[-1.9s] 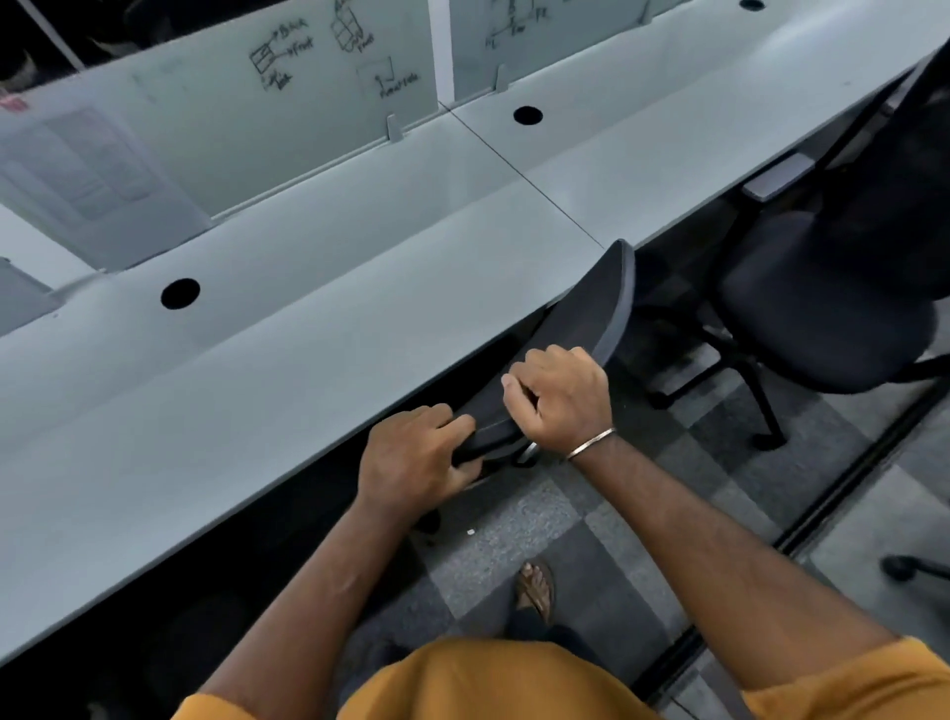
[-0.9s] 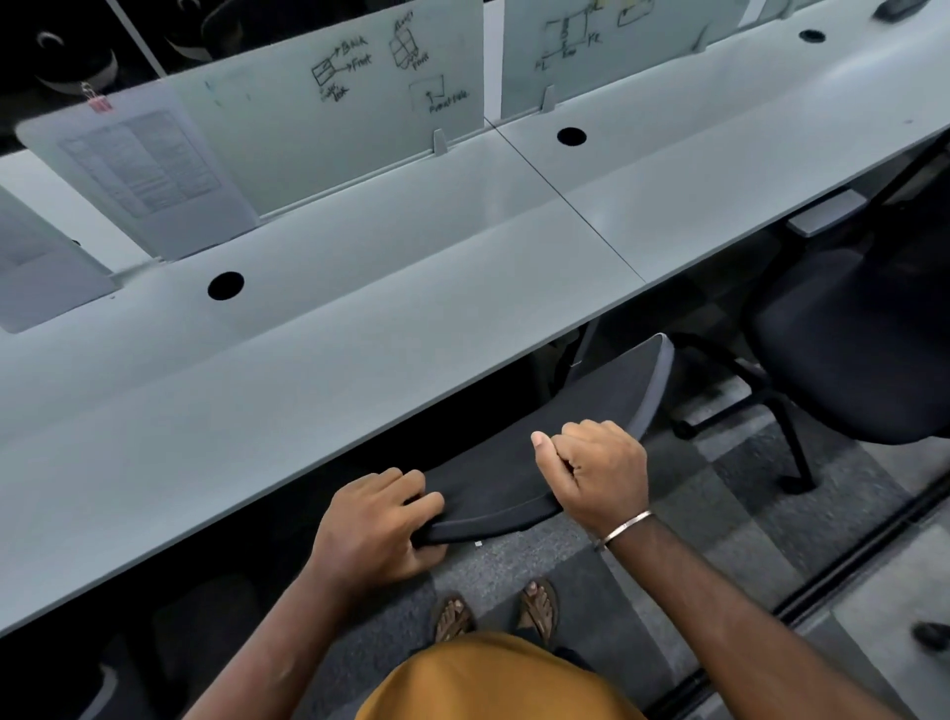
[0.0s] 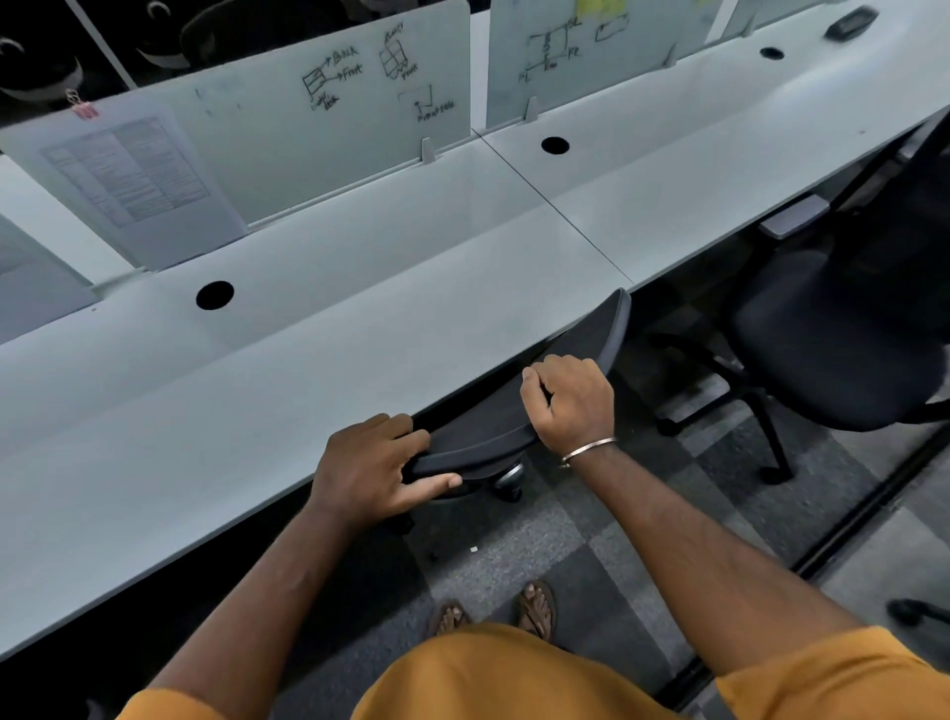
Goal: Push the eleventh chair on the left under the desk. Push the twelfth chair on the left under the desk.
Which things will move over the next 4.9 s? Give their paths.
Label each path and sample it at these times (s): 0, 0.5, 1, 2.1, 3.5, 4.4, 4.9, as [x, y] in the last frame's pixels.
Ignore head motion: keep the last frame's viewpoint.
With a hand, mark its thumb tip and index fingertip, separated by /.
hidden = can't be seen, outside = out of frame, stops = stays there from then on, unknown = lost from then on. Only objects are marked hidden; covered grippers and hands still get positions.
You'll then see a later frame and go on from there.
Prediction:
black mesh-back office chair: [853, 304] [853, 304] [853, 304] [853, 304] [894, 288] outside [948, 331]
left hand: [457, 472]/[411, 463] [456, 481]/[433, 458] [540, 532]/[565, 470] [880, 449]/[890, 410] outside outside outside
right hand: [535, 368]/[550, 398] [552, 438]/[550, 401] [637, 554]/[652, 510] outside outside outside outside

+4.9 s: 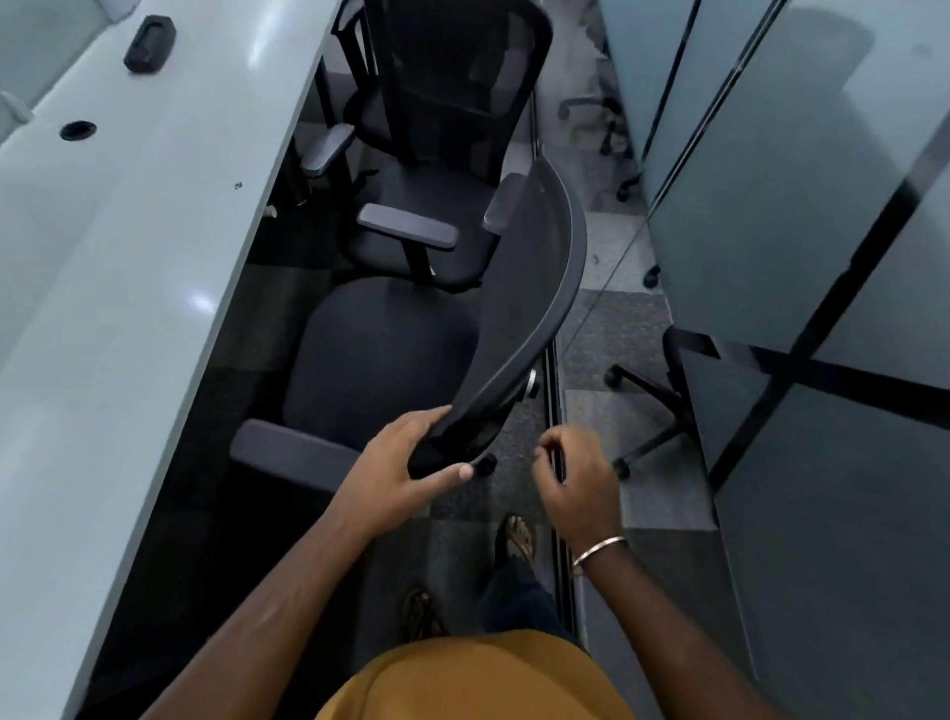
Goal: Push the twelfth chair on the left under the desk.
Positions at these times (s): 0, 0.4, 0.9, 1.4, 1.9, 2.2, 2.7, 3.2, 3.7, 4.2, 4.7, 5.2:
black mesh-back office chair: [445, 356] [445, 352] [426, 381] [406, 489] [347, 526] [333, 503] [278, 439] [241, 456] [241, 451] [187, 456] stops
left hand: [467, 465]/[448, 407] [482, 411]/[470, 375] [424, 474]/[423, 460] [359, 707]/[355, 682] outside outside/[252, 707] [221, 507]/[188, 491] [106, 523]/[72, 507] [145, 478]/[97, 486] [348, 378]/[325, 322] [461, 267]/[447, 246] [463, 209]/[451, 195]
right hand: [542, 455]/[543, 452] [556, 347]/[560, 322] [514, 303]/[528, 332] [483, 480]/[499, 502] [391, 530]/[413, 547] [345, 467]/[372, 486] [193, 302]/[233, 322] [125, 310]/[163, 327] [161, 321]/[148, 318] [421, 352]/[415, 312] [530, 257]/[528, 230] [531, 196]/[531, 174]

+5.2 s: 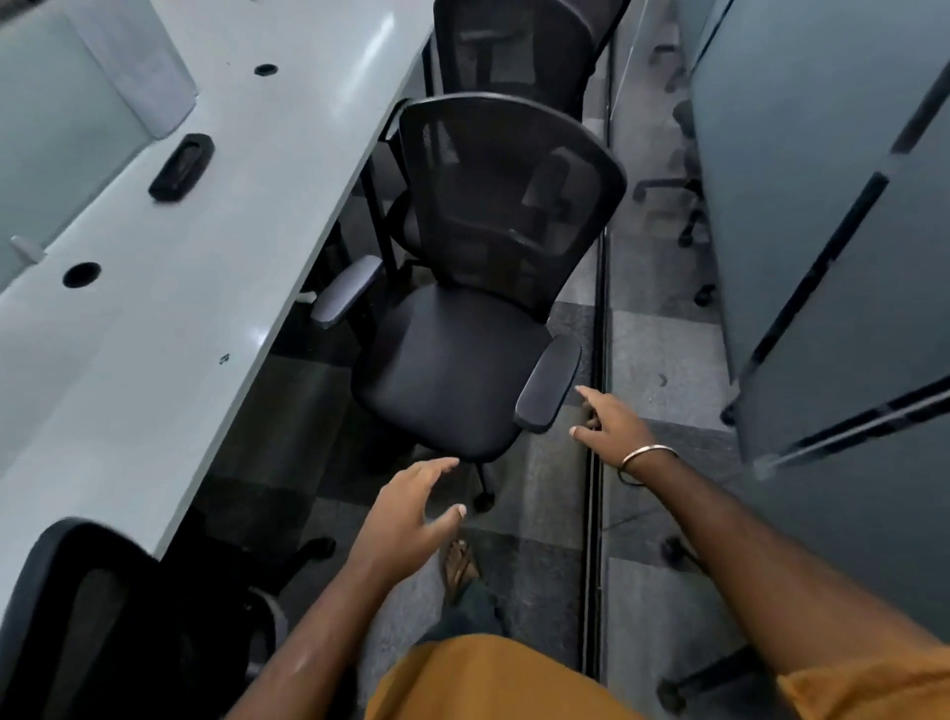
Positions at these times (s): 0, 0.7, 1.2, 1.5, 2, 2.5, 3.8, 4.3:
black mesh-back office chair: [475, 312] [475, 312] [469, 304] [469, 305] [500, 314] [501, 354] [462, 442] [468, 514]
left hand: [461, 506]/[453, 460] [467, 365]/[461, 341] [525, 332]/[511, 313] [537, 335]/[522, 318] [545, 353]/[535, 329] [545, 379]/[528, 355] [398, 540]/[407, 517] [384, 674]/[398, 641]
right hand: [573, 435]/[578, 393] [593, 273]/[611, 267] [601, 172]/[613, 178] [603, 179]/[611, 187] [624, 254]/[637, 263] [609, 380]/[606, 387] [550, 423]/[570, 456] [562, 531]/[579, 563]

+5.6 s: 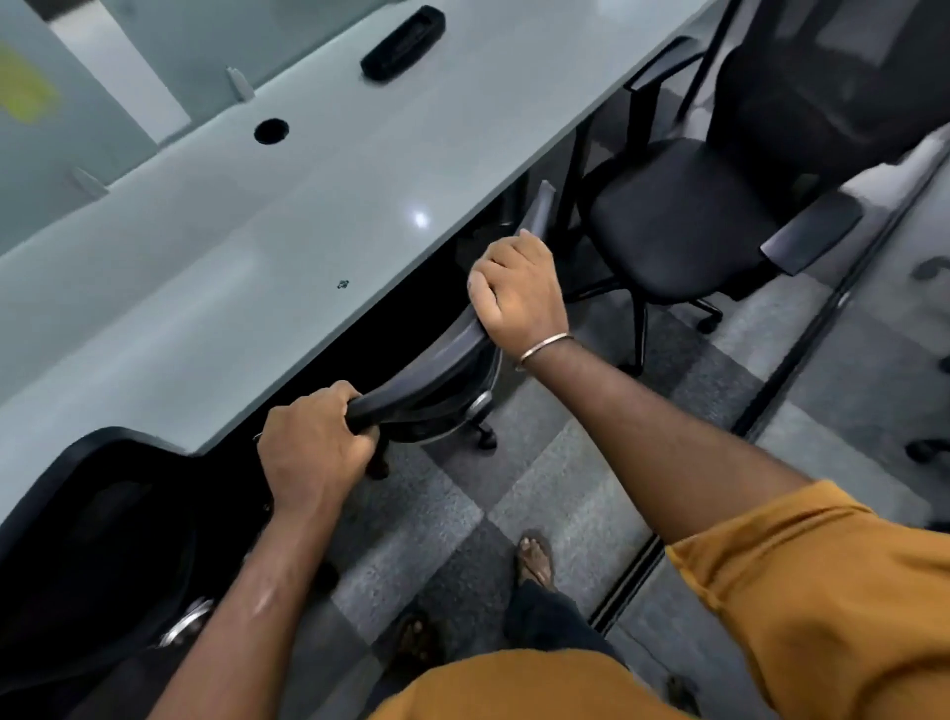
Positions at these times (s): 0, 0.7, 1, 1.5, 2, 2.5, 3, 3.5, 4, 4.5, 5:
black mesh-back office chair: [430, 379] [427, 357] [416, 373] [422, 444] [439, 426] [435, 422] [406, 444] [428, 388] [417, 390] [419, 386] [409, 360]
left hand: [371, 430]/[360, 410] [361, 394]/[347, 378] [319, 429]/[301, 414] [332, 572]/[322, 542] [369, 541]/[358, 516] [334, 545]/[329, 514] [233, 587]/[220, 560] [319, 461]/[306, 433] [307, 448]/[298, 414] [312, 457]/[320, 422] [447, 408]/[445, 350]
right hand: [486, 267]/[487, 285] [459, 238]/[472, 265] [432, 272]/[459, 300] [453, 410]/[491, 420] [504, 361]/[538, 363] [496, 342]/[538, 351] [409, 374]/[450, 392] [437, 233]/[464, 246] [448, 239]/[469, 253] [477, 261]/[466, 266] [563, 340]/[559, 302]

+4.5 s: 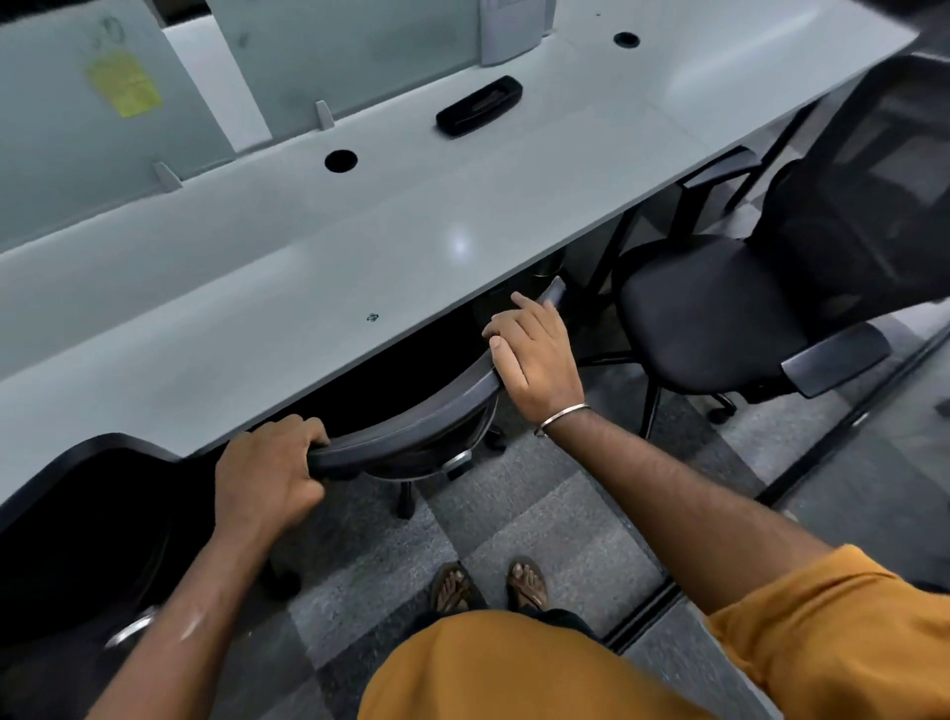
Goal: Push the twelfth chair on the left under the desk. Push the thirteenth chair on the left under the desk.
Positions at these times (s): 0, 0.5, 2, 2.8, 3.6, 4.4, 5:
black mesh-back office chair: [423, 423] [418, 395] stops
black mesh-back office chair: [757, 282] [757, 282] [757, 282] [764, 281] [786, 300] [751, 314] [718, 367]
left hand: [307, 491]/[322, 459] [444, 477]/[453, 422] [801, 300]/[815, 292] [889, 330]/[900, 322] [879, 325]/[879, 281] [756, 287]/[765, 263] [732, 347]/[730, 337]
right hand: [502, 338]/[491, 339] [568, 429]/[572, 391] outside outside outside [892, 321]/[879, 294] [915, 312]/[904, 311]

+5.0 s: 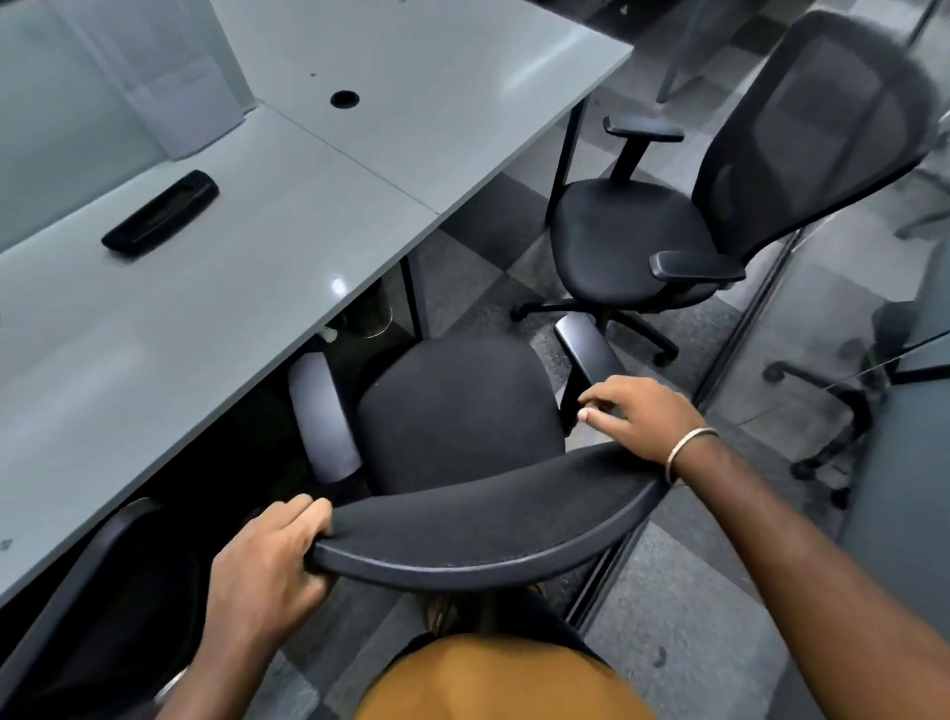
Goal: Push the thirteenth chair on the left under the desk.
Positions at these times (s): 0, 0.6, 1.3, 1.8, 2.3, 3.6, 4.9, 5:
black mesh-back office chair: [468, 468] [469, 478] [478, 481] [476, 481] [472, 480] [453, 468] [459, 457] [459, 439]
left hand: [317, 569]/[320, 550] [277, 551]/[318, 474] [380, 493]/[387, 473] [365, 487]/[356, 466] [336, 468]/[281, 469] [343, 434]/[331, 418] [332, 521]/[377, 539] [330, 508]/[378, 521]
right hand: [581, 412]/[581, 404] [593, 412]/[598, 364] [563, 385]/[600, 341] [560, 396]/[585, 339] [567, 408]/[584, 343] [498, 419]/[495, 389] [607, 386]/[605, 427] [593, 360]/[598, 397]

